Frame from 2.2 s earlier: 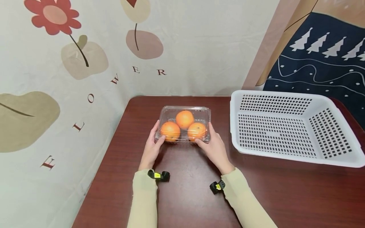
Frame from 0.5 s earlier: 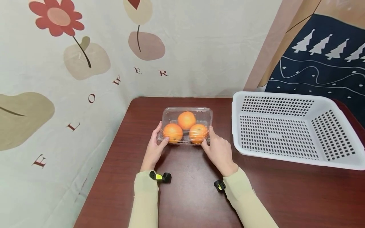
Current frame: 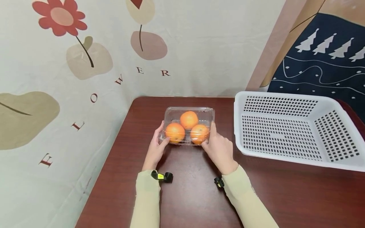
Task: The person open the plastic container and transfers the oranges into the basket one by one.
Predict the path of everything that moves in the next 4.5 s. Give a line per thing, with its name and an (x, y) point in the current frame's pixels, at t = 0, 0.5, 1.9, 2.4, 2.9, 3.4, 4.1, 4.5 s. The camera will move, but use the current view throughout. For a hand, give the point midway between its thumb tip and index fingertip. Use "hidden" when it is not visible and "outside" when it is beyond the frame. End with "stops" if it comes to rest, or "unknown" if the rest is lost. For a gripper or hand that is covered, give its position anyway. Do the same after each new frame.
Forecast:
right hand: (206, 132) (205, 130) (194, 131) (193, 131) (194, 132) (199, 132) (205, 132) (205, 131)

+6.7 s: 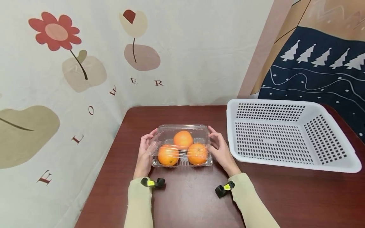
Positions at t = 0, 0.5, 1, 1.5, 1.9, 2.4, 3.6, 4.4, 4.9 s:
left hand: (149, 140) (152, 143) (155, 141) (154, 138) stops

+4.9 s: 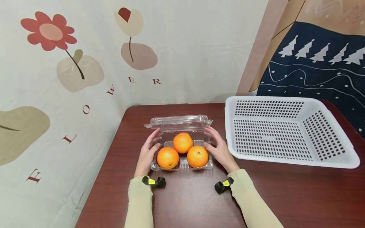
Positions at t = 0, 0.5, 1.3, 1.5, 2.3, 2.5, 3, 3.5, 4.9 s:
clear plastic clamshell container: (182, 142) (182, 140) (181, 138) (181, 136) (182, 135) stops

